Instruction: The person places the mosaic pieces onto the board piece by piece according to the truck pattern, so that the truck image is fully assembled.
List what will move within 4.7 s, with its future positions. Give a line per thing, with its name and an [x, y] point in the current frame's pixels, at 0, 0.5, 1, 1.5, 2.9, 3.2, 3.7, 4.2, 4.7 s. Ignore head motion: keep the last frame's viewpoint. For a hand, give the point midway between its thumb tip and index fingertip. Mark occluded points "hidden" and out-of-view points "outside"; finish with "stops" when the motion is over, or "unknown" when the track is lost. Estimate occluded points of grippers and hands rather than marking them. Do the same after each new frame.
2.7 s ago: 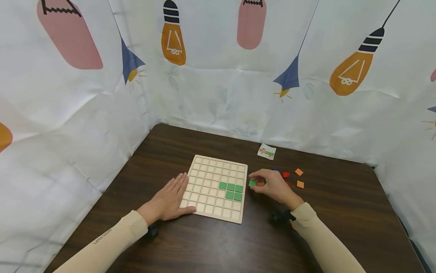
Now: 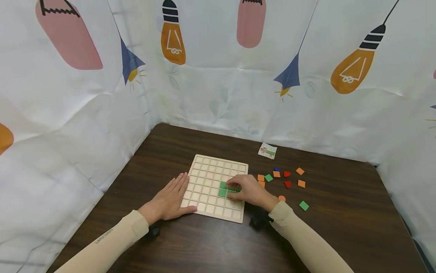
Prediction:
green square tile: [304, 206] [304, 206] [304, 206] [304, 206] [300, 199] [291, 193] [274, 185] [257, 180] [240, 178]
right hand: [220, 193] [243, 191] [267, 192] [288, 196] [293, 200] [284, 195] [267, 187] [250, 181] [232, 180]

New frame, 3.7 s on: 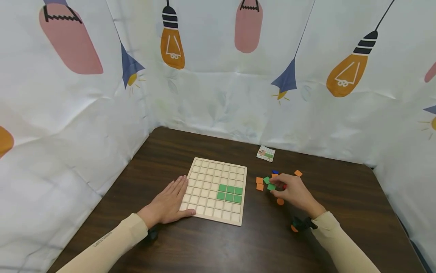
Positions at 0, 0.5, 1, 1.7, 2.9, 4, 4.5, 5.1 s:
green square tile: [271, 187] [255, 182] [238, 180] [221, 183] [214, 186] stops
right hand: [265, 190] [248, 184] [230, 182] [213, 186] [204, 188] [206, 188] [224, 183] [246, 180]

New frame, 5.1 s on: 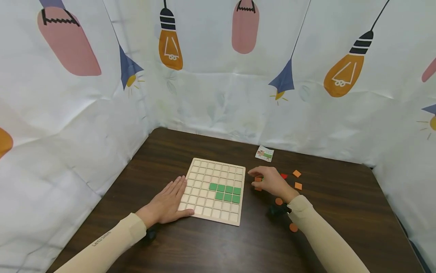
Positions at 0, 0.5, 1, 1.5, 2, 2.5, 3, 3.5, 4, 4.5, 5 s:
green square tile: [265, 180] [265, 180] [266, 181] [267, 181] [260, 178] [246, 179] [234, 181] [223, 183] [215, 190] [211, 193] [211, 193]
right hand: [244, 180] [255, 180] [259, 181] [259, 182] [252, 180] [238, 181] [224, 182] [214, 185] [204, 192] [201, 194] [200, 196]

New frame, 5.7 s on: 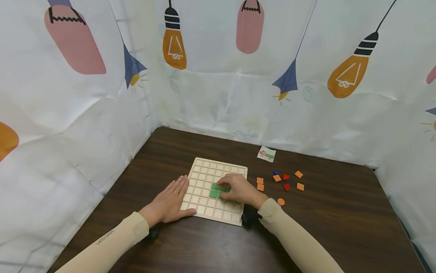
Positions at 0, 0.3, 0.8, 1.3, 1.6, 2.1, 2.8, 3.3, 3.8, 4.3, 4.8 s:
orange square tile: [260, 187] [260, 187] [260, 187] [260, 187] [260, 187] [260, 187] [261, 188] [254, 184] [240, 181] [221, 183] [210, 188]
right hand: [211, 192] [219, 190] [234, 186] [247, 186] [252, 187] [254, 189] [254, 191] [247, 186] [233, 183] [214, 185] [200, 190]

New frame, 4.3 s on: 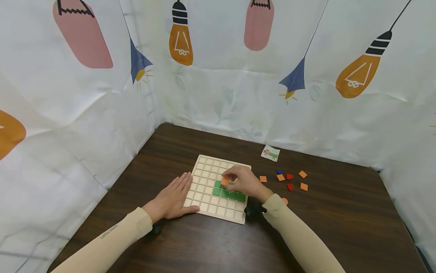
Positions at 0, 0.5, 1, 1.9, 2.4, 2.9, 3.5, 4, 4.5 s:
orange square tile: [225, 181] [213, 186] [208, 189] stops
right hand: [218, 183] [204, 188] [199, 190] [202, 189] [218, 183] [234, 178] [250, 177] [256, 177] [257, 179]

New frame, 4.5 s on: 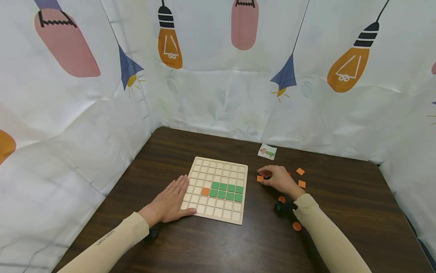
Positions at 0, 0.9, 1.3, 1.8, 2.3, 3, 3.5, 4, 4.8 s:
orange square tile: [260, 178] [257, 177] [249, 175] [232, 175] [218, 178] [208, 181] stops
right hand: [253, 178] [249, 178] [242, 177] [224, 178] [210, 180] [198, 184] [197, 185] [197, 185] [218, 178]

